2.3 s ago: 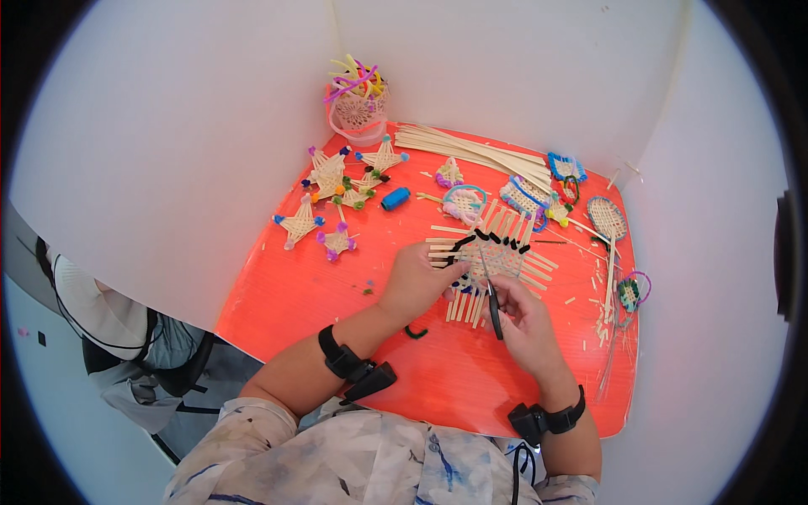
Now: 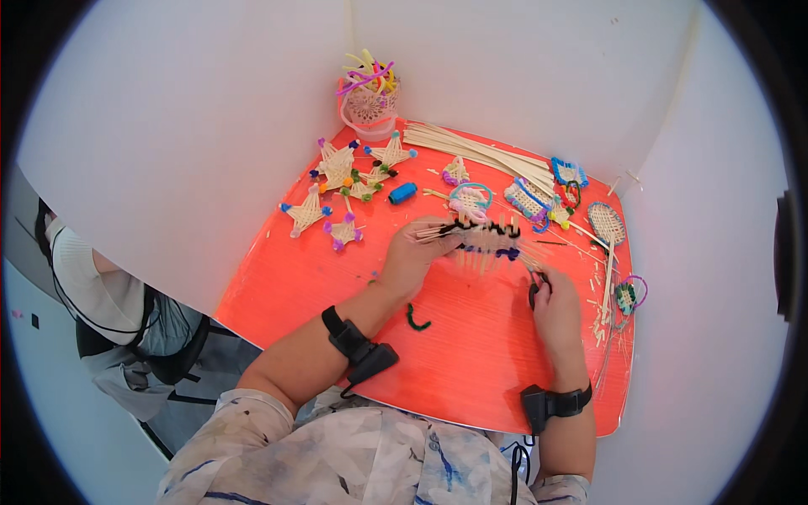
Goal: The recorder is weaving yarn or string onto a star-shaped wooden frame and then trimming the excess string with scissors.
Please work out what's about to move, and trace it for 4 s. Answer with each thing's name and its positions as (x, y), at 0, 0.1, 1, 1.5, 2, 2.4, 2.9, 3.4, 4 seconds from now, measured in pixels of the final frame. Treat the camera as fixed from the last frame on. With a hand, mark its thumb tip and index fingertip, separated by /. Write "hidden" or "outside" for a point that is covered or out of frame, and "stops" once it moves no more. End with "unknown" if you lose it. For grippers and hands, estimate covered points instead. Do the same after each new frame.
woven wooden stick frame with purple and black trim: (486, 240) (480, 257) (473, 253) (473, 251) (476, 250) (482, 260) (488, 265) (486, 260) (476, 250)
black-handled scissors: (535, 283) (545, 273) (505, 303) (504, 301) (506, 298) (507, 297) (509, 288) (517, 280) (502, 294)
left hand: (453, 236)/(457, 226) (450, 239)/(458, 233) (455, 279)/(463, 268) (456, 279)/(463, 266) (457, 278)/(463, 265) (460, 288)/(468, 276) (464, 288)/(476, 283) (459, 279)/(473, 274) (451, 267)/(467, 265)
right hand: (542, 286)/(541, 270) (541, 282)/(541, 259) (505, 324)/(498, 304) (505, 319)/(498, 302) (505, 316)/(497, 298) (506, 315)/(498, 295) (511, 304)/(502, 285) (530, 291)/(507, 279) (511, 304)/(493, 297)

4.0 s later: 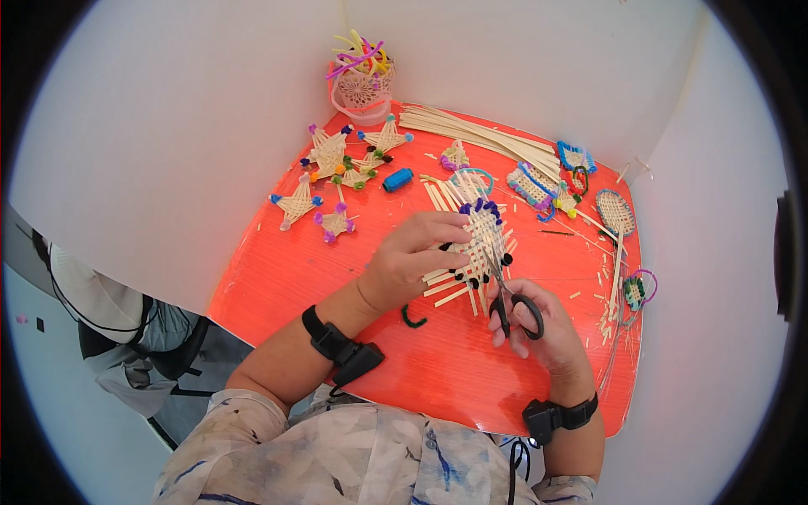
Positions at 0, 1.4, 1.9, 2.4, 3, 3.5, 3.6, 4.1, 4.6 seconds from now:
woven wooden stick frame with purple and black trim: (476, 242) (490, 260) (487, 255) (486, 257) (476, 237) (487, 258) (484, 254) (472, 232) (477, 232)
black-handled scissors: (504, 290) (531, 279) (502, 296) (551, 270) (509, 288) (513, 285) (520, 280) stops
left hand: (449, 261)/(466, 260) (466, 286)/(474, 276) (463, 282)/(468, 277) (460, 283)/(467, 275) (449, 260)/(462, 258) (458, 278)/(469, 277) (457, 275)/(468, 274) (448, 258)/(456, 252) (450, 260)/(462, 258)
right hand: (513, 303)/(495, 294) (550, 288)/(523, 271) (510, 311)/(491, 301) (572, 284)/(537, 264) (523, 297)/(499, 290) (527, 294)/(503, 285) (535, 292)/(510, 282) (529, 295)/(505, 287) (534, 288)/(507, 282)

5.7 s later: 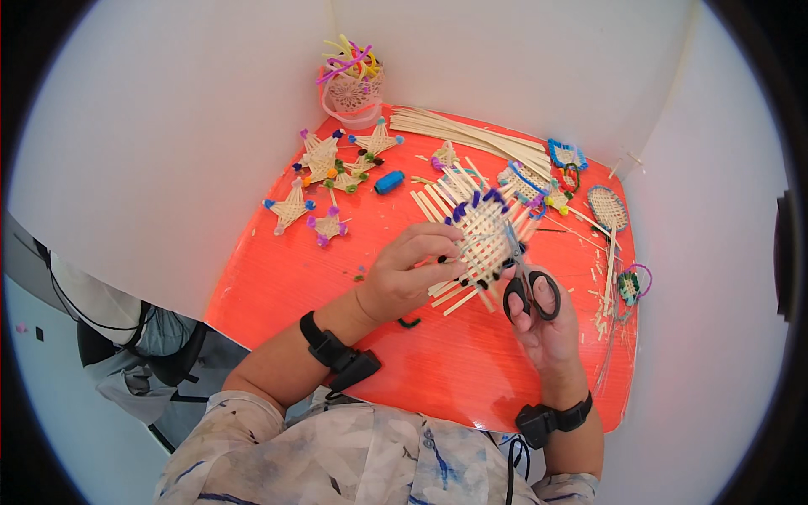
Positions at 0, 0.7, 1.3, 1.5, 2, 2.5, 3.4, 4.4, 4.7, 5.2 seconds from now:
woven wooden stick frame with purple and black trim: (482, 237) (466, 231) (464, 229) (464, 230) (463, 225) (465, 234) (464, 233) (465, 232) (465, 232) (470, 237)
black-handled scissors: (523, 270) (581, 279) (496, 305) (487, 303) (488, 297) (484, 294) (484, 295) hidden hidden (485, 296)
left hand: (447, 268)/(462, 269) (440, 253)/(452, 252) (435, 246)/(430, 245) (437, 250)/(433, 251) (439, 256)/(437, 255) (445, 263)/(444, 265) (442, 260)/(447, 264) unknown
right hand: (542, 276)/(514, 268) (598, 320)/(563, 261) (503, 322)/(490, 300) (490, 322)/(479, 305) (489, 315)/(477, 300) (489, 309)/(476, 295) (488, 307)/(473, 298) unknown

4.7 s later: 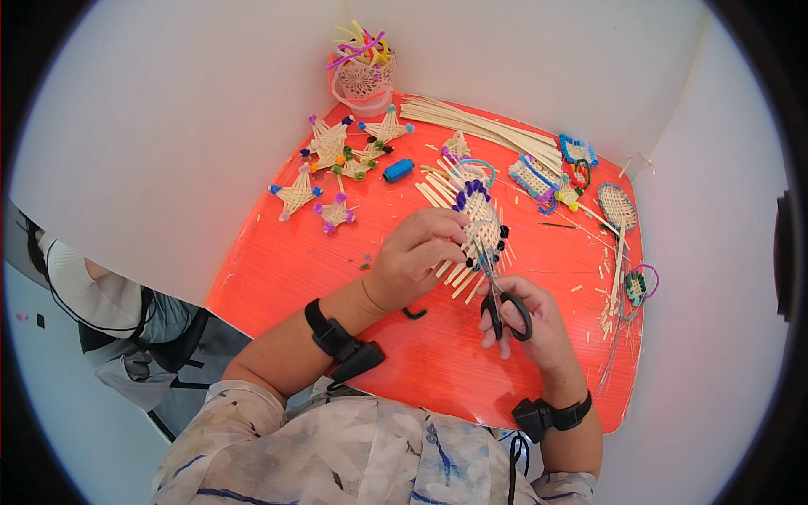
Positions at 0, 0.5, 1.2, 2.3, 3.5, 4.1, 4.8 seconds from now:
woven wooden stick frame with purple and black trim: (477, 225) (483, 230) (490, 236) (498, 235) (501, 249) (500, 257) (488, 231)
black-handled scissors: hidden (495, 291) (498, 289) (497, 285) (503, 278) (523, 272) (548, 254)
left hand: (455, 254)/(458, 257) (460, 261)/(458, 261) (462, 264)/(463, 266) (466, 260)/(469, 247) (463, 273)/(476, 273) (465, 281)/(476, 280) (438, 246)/(460, 239)

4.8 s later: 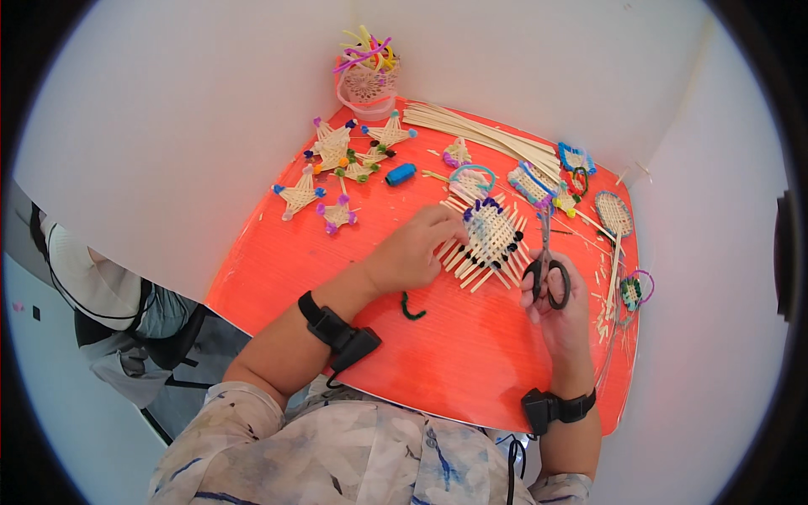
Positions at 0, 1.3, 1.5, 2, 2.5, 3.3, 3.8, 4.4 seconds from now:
woven wooden stick frame with purple and black trim: (487, 235) (477, 244) (477, 244) (473, 239) (474, 237) (468, 236) (460, 235) (471, 239)
black-handled scissors: (545, 258) (505, 280) (507, 280) (506, 280) (500, 279) (486, 277) (485, 275) (493, 278)
left hand: (438, 248)/(459, 242) (473, 225)/(467, 221) (467, 252)/(464, 226) (457, 258)/(451, 249) (472, 237)/(467, 240) (472, 268)/(474, 262) (469, 271)/(470, 266) (453, 218)/(455, 227)
right hand: (556, 265)/(536, 253) (500, 287)/(500, 268) (501, 286)/(502, 268) (498, 289)/(502, 268) (498, 303)/(513, 269) (487, 295)/(502, 262) (484, 297)/(494, 271) (493, 297)/(506, 263)

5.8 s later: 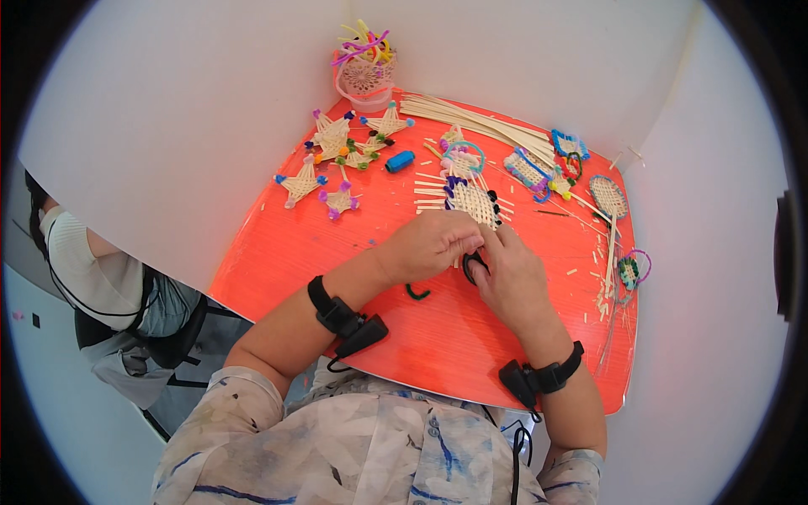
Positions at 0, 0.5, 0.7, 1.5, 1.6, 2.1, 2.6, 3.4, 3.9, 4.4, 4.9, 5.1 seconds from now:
woven wooden stick frame with purple and black trim: (471, 207) (485, 203) (483, 208) (493, 232) (492, 239) (481, 252) (481, 254) (492, 222) (488, 217) (487, 219) (488, 222) (489, 226)
black-handled scissors: (473, 259) (484, 237) (485, 241) (502, 274) (503, 285) (522, 260) (548, 253) (523, 256) (497, 262) stops
left hand: (478, 242)/(473, 242) (468, 216)/(464, 228) (418, 165)/(422, 188) (402, 155)/(403, 158) (407, 172)/(403, 166) (410, 183)/(402, 164) (444, 222)/(405, 232) (441, 185)/(461, 186) (463, 211)/(476, 204) (460, 205)/(474, 205) (462, 207)/(475, 208) (465, 213)/(477, 213)
right hand: (473, 264)/(479, 235) (485, 261)/(491, 229) (488, 266)/(494, 235) (506, 294)/(512, 262) (507, 303)/(513, 270) (516, 284)/(526, 251) (538, 267)/(549, 248) (519, 263)/(515, 245) (494, 275)/(490, 254) (488, 281)/(483, 263) stops

